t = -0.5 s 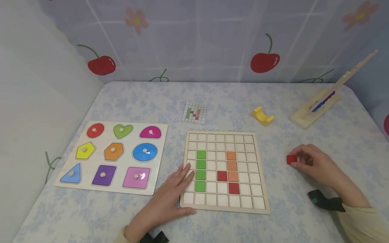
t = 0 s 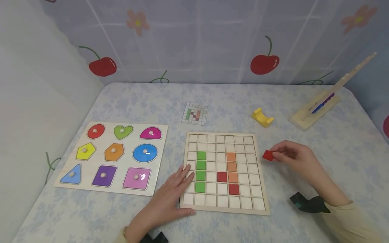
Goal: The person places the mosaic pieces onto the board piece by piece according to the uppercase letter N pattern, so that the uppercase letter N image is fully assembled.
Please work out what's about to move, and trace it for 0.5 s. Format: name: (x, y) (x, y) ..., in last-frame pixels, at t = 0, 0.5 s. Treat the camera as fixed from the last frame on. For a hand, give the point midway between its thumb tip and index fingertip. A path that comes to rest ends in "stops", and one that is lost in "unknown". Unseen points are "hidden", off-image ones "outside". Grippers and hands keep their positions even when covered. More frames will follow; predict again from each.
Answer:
red square mosaic tile: (268, 155) (214, 159)
right hand: (272, 154) (219, 157)

